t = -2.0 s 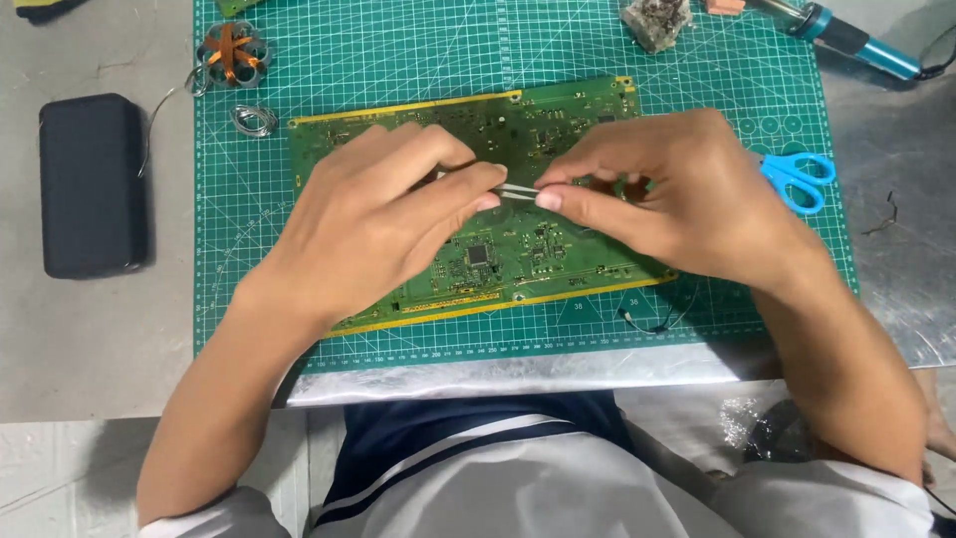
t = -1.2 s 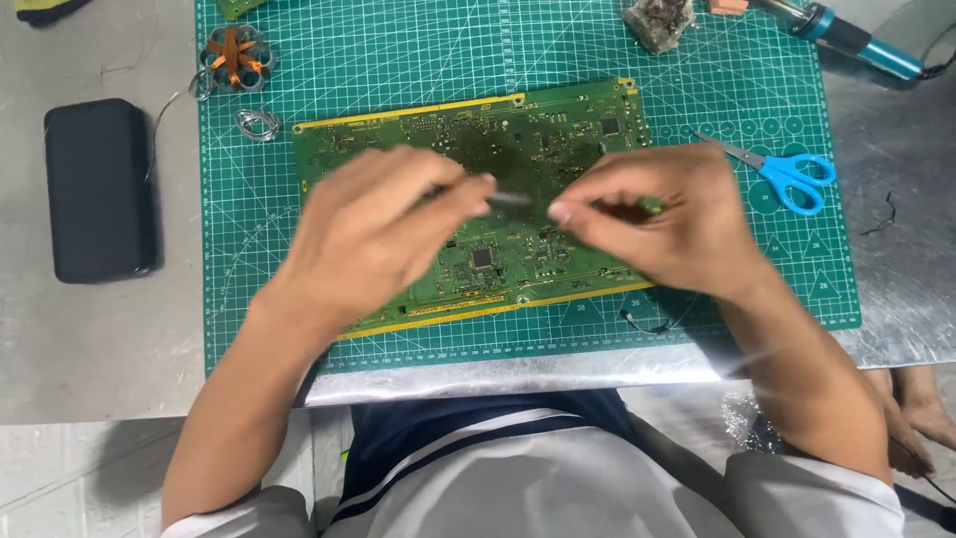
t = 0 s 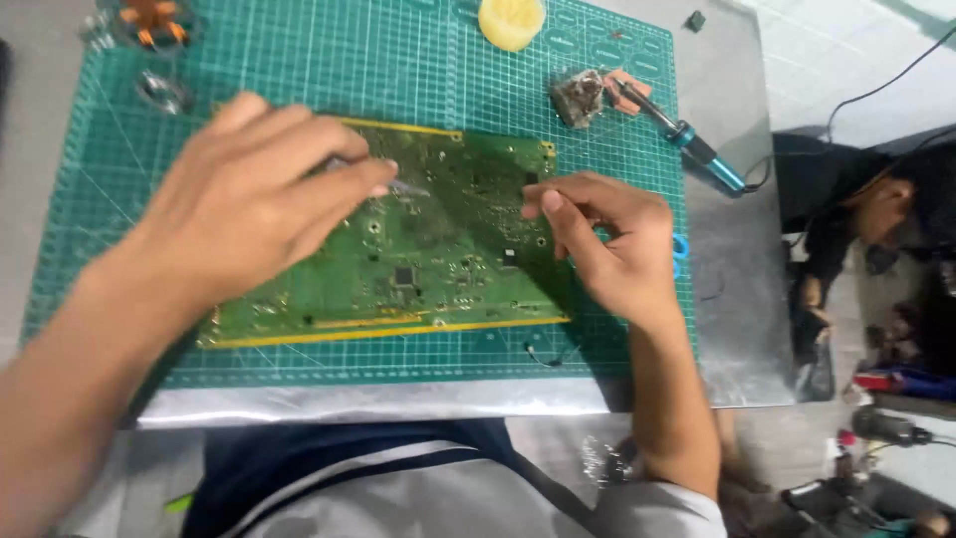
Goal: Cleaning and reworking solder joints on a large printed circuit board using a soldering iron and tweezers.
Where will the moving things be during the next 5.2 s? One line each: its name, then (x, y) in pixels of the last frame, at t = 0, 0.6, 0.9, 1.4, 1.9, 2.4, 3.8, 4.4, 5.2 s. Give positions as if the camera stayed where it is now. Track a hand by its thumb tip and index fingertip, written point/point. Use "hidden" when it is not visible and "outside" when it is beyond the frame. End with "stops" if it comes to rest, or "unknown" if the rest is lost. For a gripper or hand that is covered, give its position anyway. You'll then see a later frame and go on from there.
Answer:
metal tweezers: (366, 178) (369, 171) (385, 182) (383, 184) (396, 179) (334, 124) (314, 93) (316, 92) (337, 116)
large green circuit board: (391, 232) (391, 232) (391, 232) (391, 232) (391, 232) (391, 232) (450, 225) (450, 227) (434, 244)
left hand: (377, 189)/(385, 180) (403, 188)/(407, 177) (414, 188)/(424, 177) (410, 188)/(422, 179) (405, 179)/(410, 167) (351, 136)/(336, 148) (302, 87)/(316, 119) (293, 88)/(315, 117) (320, 107)/(328, 138)
right hand: (552, 199)/(532, 210) (596, 186)/(575, 194) (612, 182)/(592, 192) (637, 168)/(615, 180) (705, 194)/(663, 169) (608, 198)/(590, 185) (631, 160)/(615, 154) (629, 158)/(621, 148) (579, 179)/(585, 171)

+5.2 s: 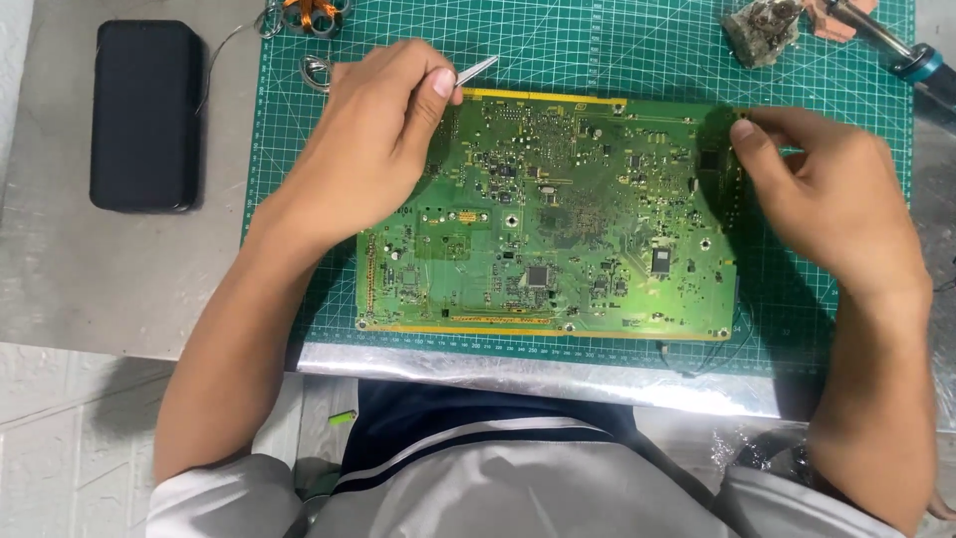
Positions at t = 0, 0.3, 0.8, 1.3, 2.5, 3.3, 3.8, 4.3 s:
metal tweezers: (457, 81) (460, 95) (445, 73) (436, 51) (416, 46) stops
left hand: (444, 78)/(449, 109) (452, 91)/(437, 128) (440, 81)/(435, 95) (410, 56)/(442, 36) (397, 27)/outside (293, 12)/(283, 7) (320, 12)/(318, 9) outside
right hand: (740, 132)/(746, 119) (736, 139)/(738, 141) (736, 142)/(749, 146) (764, 133)/(764, 158) (933, 129)/(912, 131) (846, 166)/(842, 163) (818, 166)/(825, 167) (814, 166)/(815, 178)

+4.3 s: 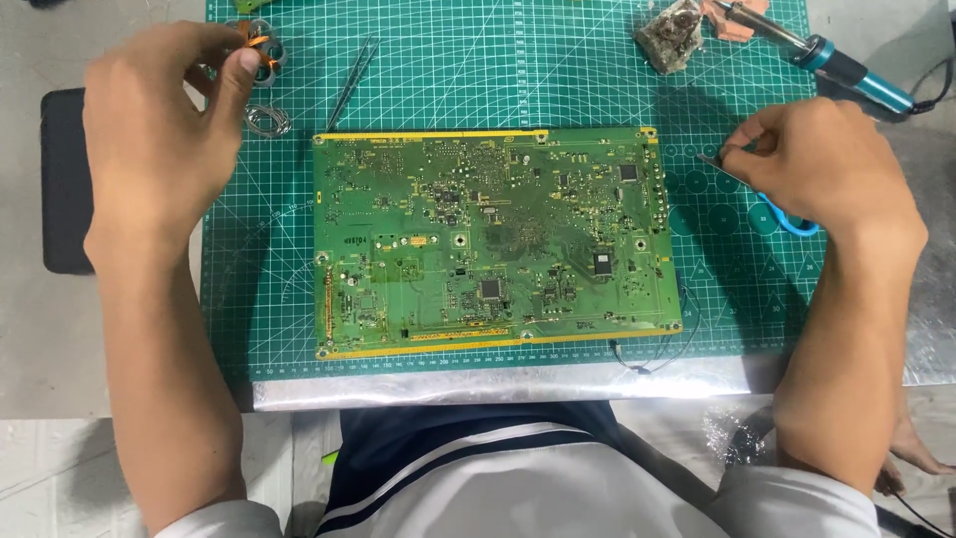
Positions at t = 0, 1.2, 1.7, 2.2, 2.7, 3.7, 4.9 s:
left hand: (250, 50)/(247, 42) (576, 254)/(582, 224) (563, 254)/(571, 243) (560, 260)/(554, 261) (528, 233)/(525, 242) (535, 248)/(544, 254) (270, 25)/(274, 6)
right hand: (732, 156)/(735, 166) (629, 222)/(634, 228) (596, 233)/(597, 236) (577, 235)/(580, 232) (545, 236)/(549, 224) (552, 240)/(552, 232) (614, 158)/(610, 131)

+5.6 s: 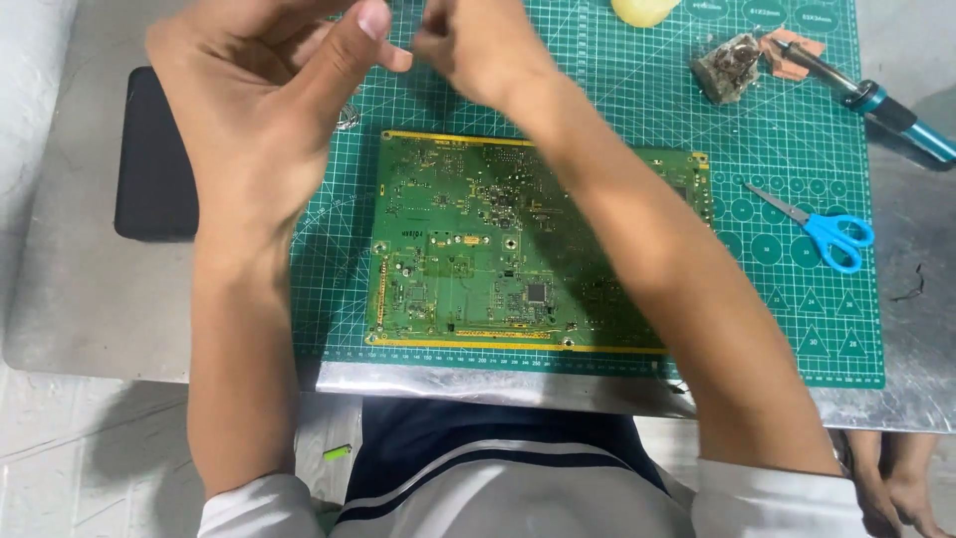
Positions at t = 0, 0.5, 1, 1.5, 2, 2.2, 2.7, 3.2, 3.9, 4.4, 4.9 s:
metal tweezers: (557, 152) (652, 204) (651, 239) (648, 239) (647, 242) (644, 242) (649, 240) (648, 242) (640, 242) hidden hidden
left hand: (388, 2)/outside (574, 177)/(588, 164) (610, 243)/(625, 225) (611, 234)/(612, 224) (606, 234)/(607, 230) (603, 239)/(607, 230) (600, 254)/(613, 235) (613, 249)/(613, 231) (618, 248)/(613, 230) (607, 237)/(607, 238) (610, 234)/(611, 225)
right hand: (421, 46)/(439, 59) (639, 216)/(637, 212) (635, 245)/(630, 238) (624, 239)/(626, 235) (621, 239)/(622, 240) (621, 240)/(622, 240) (628, 239)/(632, 239) (629, 239)/(624, 237) (625, 238)/(625, 235) (622, 243)/(623, 233) (627, 231)/(621, 232)

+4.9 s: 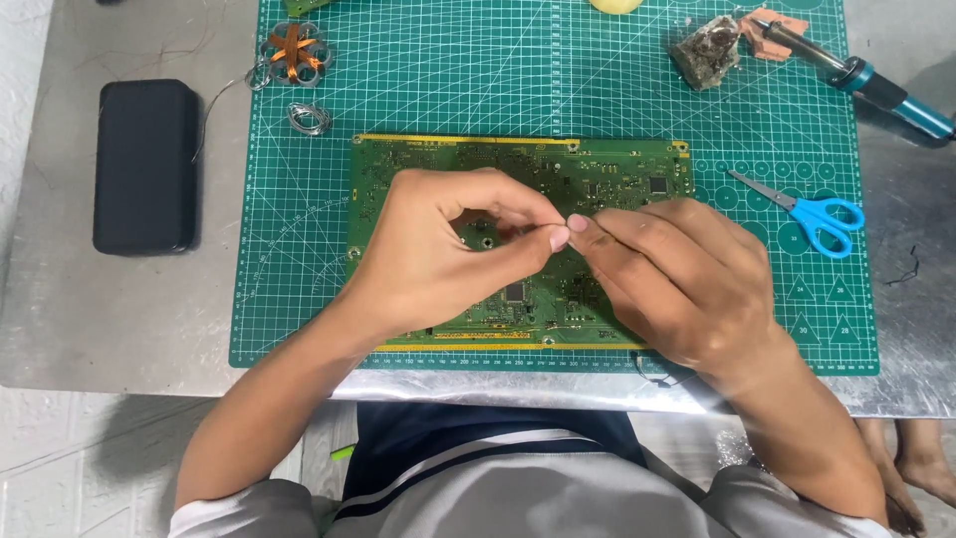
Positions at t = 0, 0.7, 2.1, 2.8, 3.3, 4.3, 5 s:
metal tweezers: hidden (589, 232) (609, 219) (567, 257) (651, 184) (848, 155) (812, 130)
left hand: (563, 234)/(563, 224) (547, 229)/(558, 178) (434, 239)/(511, 203) (465, 234)/(460, 245) (467, 236)/(471, 250) (443, 102)/(458, 67) (459, 121)/(469, 97)
right hand: (583, 229)/(576, 231) (584, 236)/(583, 220) (637, 240)/(625, 216) (586, 279)/(557, 251) (671, 189)/(652, 169) (808, 181)/(817, 180) (797, 160)/(794, 163)

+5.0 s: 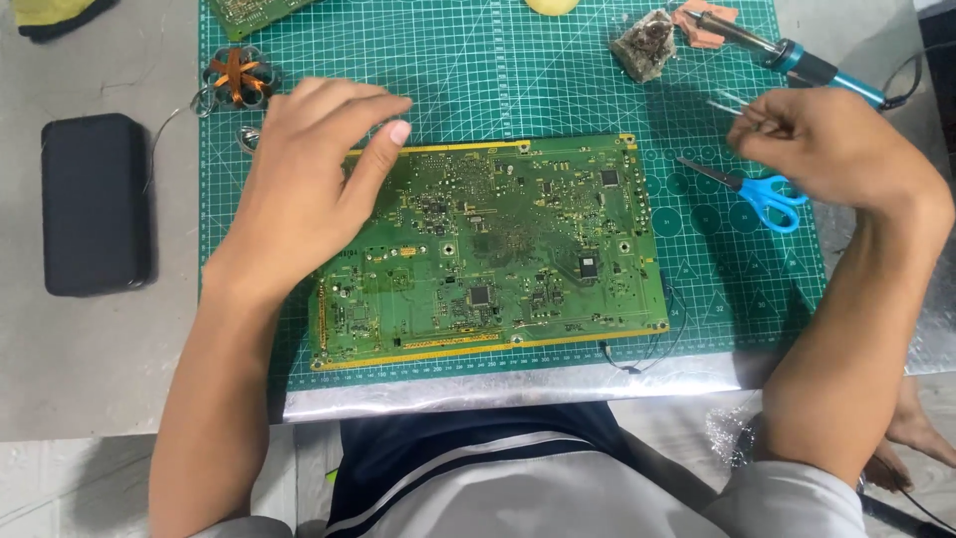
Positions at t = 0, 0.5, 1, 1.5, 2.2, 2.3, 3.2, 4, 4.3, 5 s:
metal tweezers: (750, 114) (573, 213) (564, 165) (522, 213) (525, 229) (525, 229) (536, 232) (542, 264) (533, 274) (543, 247)
left hand: (401, 134)/(411, 110) (507, 226)/(521, 204) (439, 175)/(444, 167) (484, 220)/(488, 208) (500, 241)/(493, 221) (500, 242)/(491, 216) (505, 239)/(503, 215) (505, 250)/(503, 250) (504, 259)/(505, 262) (508, 249)/(513, 244)
right hand: (739, 143)/(738, 146) (548, 231)/(547, 227) (559, 184)/(535, 182) (528, 226)/(504, 202) (518, 240)/(504, 217) (518, 238)/(504, 219) (529, 237)/(510, 220) (520, 278)/(505, 257) (527, 289)/(519, 275) (528, 253)/(523, 235)

